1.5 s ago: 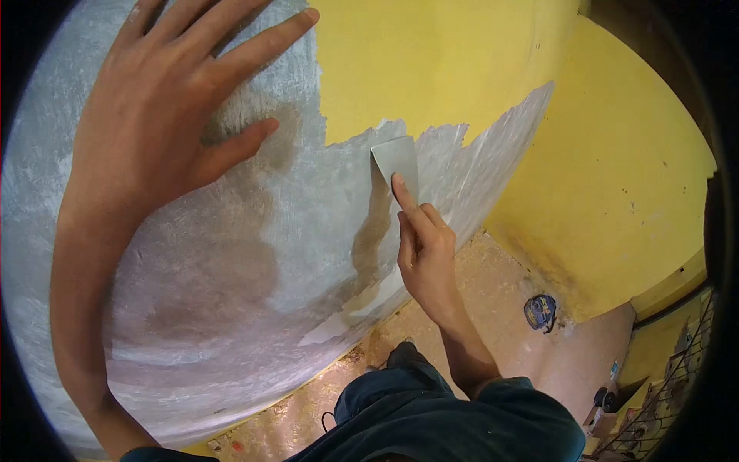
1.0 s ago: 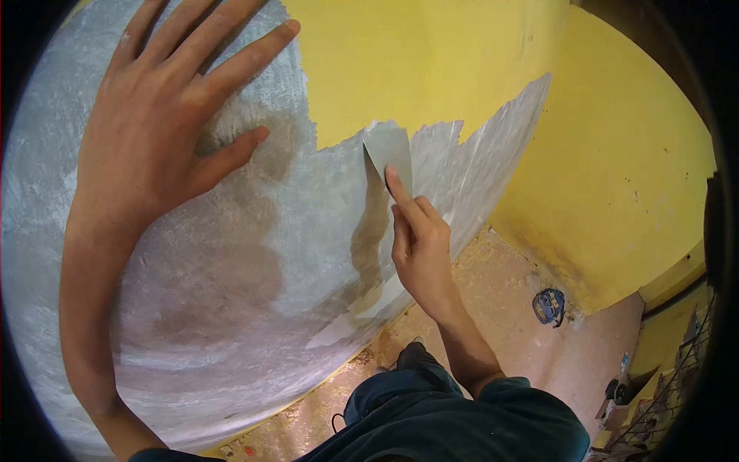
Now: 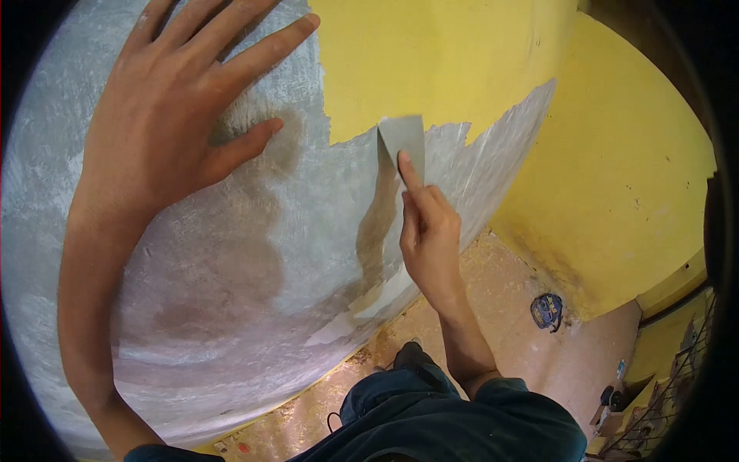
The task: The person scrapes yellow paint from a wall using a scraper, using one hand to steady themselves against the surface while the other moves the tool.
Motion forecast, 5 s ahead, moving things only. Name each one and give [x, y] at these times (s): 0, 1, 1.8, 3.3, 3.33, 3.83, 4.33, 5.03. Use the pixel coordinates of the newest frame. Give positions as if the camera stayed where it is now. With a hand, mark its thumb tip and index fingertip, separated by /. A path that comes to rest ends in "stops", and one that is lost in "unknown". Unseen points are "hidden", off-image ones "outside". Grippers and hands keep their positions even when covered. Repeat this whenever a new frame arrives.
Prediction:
metal paint scraper: [406, 155] [406, 153] [402, 158] [394, 176] [396, 171] [398, 162] [396, 161] [394, 153]
right hand: [409, 199]/[404, 153] [412, 200]/[402, 152] [403, 205]/[397, 156] [399, 218]/[390, 174] [400, 212]/[391, 168] [401, 209]/[392, 161] [399, 212]/[391, 162] [395, 206]/[388, 155]

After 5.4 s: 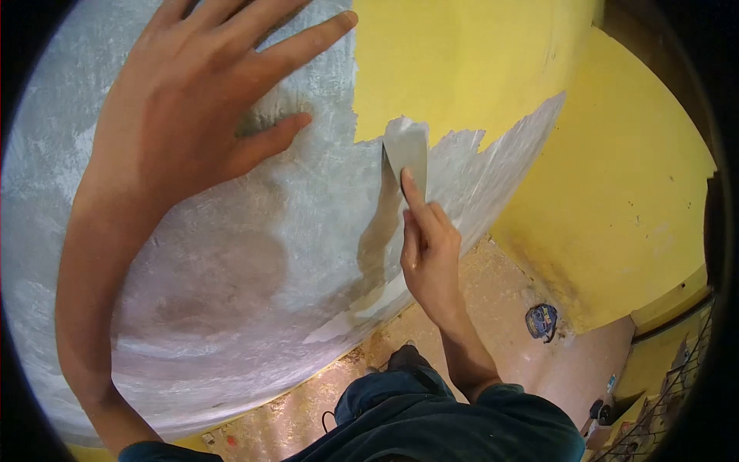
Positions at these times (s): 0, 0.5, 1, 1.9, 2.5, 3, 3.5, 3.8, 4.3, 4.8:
metal paint scraper: [410, 172] [409, 172] [404, 181] [403, 176] [400, 179] [402, 167] [398, 178] [401, 182] [417, 155] [417, 172]

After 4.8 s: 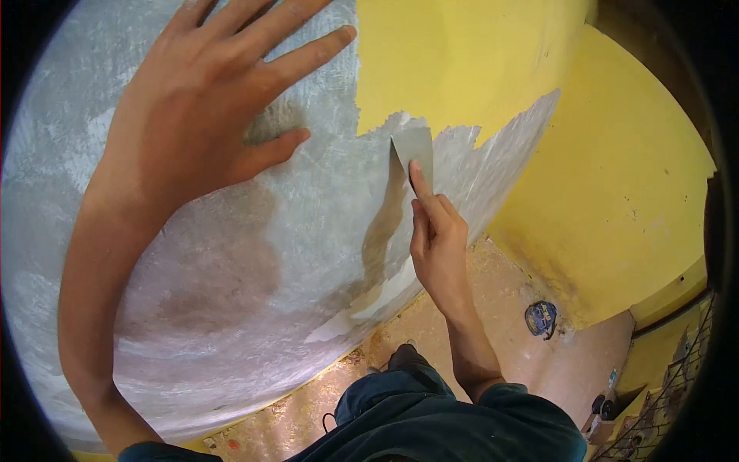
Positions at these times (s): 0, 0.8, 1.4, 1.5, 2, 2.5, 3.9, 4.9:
metal paint scraper: [417, 165] [422, 143] [418, 144] [413, 164] [422, 140] [414, 156] [412, 160] [409, 161]
right hand: [416, 204]/[413, 157] [419, 195]/[414, 145] [417, 198]/[411, 147] [416, 204]/[410, 157] [421, 193]/[415, 142] [416, 199]/[409, 153] stops

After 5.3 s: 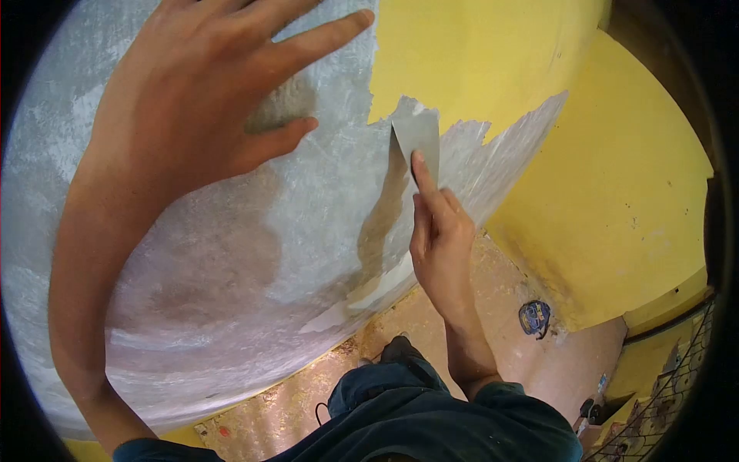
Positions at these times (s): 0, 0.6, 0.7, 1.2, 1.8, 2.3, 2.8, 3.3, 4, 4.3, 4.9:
metal paint scraper: [420, 154] [418, 154] [423, 136] [416, 154] [418, 149] [419, 145] [428, 129] [411, 162] [421, 135] [420, 131] [417, 140]
left hand: [299, 96]/[337, 14] [306, 105]/[340, 19] [301, 107]/[337, 20] [310, 107]/[346, 18] [308, 103]/[343, 17] unknown
right hand: [418, 203]/[416, 151] [419, 200]/[416, 150] [422, 190]/[420, 138] [417, 202]/[412, 152] [419, 197]/[414, 146] [421, 193]/[416, 142] [428, 183]/[421, 132] [413, 205]/[408, 158] [420, 191]/[417, 139] [420, 188]/[416, 135] [416, 195]/[411, 142]

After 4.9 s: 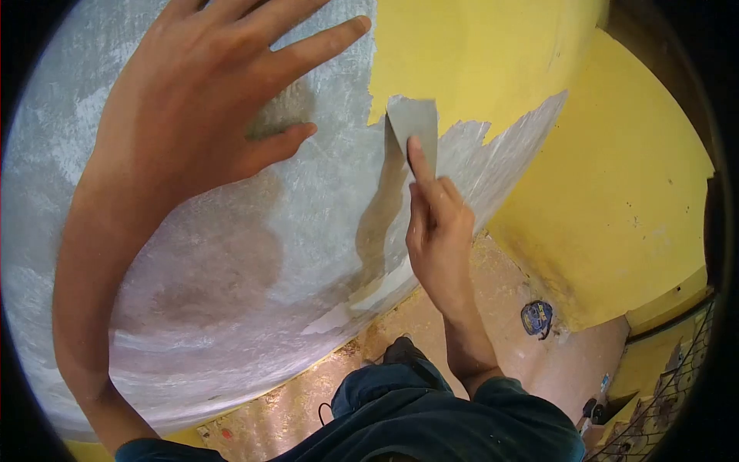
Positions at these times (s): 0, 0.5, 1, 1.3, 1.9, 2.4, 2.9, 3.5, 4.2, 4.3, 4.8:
metal paint scraper: [417, 141] [410, 158] [415, 133] [412, 141] [408, 156] [407, 156] [414, 139] [417, 133] [415, 141] [411, 153] [412, 143]
right hand: [417, 195]/[411, 143] [414, 201]/[408, 151] [412, 195]/[408, 138] [409, 200]/[405, 144] [410, 207]/[401, 154] [409, 208]/[402, 154] [412, 200]/[406, 144] [413, 195]/[410, 139] [414, 196]/[409, 141] [413, 202]/[408, 148] [412, 204]/[406, 146]

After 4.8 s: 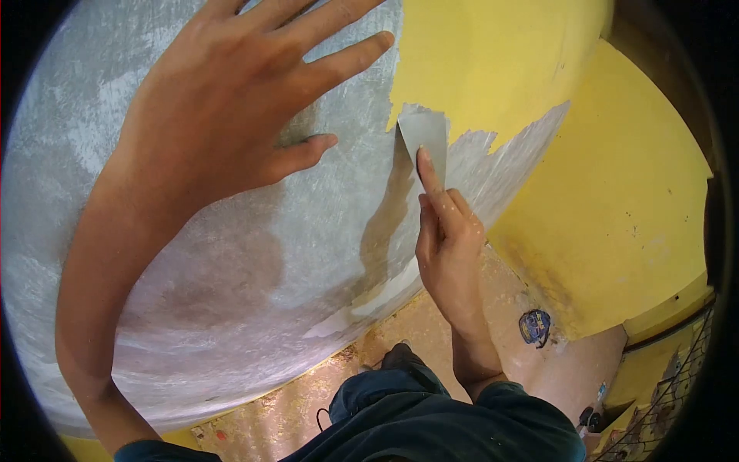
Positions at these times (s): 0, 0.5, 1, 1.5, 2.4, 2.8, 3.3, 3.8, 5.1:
metal paint scraper: [426, 151] [428, 146] [418, 170] [420, 158] [421, 154] [422, 153] [422, 154] [419, 159] [412, 254]
right hand: [424, 210]/[421, 154] [426, 201]/[423, 150] [420, 217]/[417, 164] [416, 214]/[412, 160] [419, 213]/[417, 158] [422, 207]/[417, 156] [419, 212]/[417, 154] [421, 213]/[416, 157] [410, 287]/[410, 251]

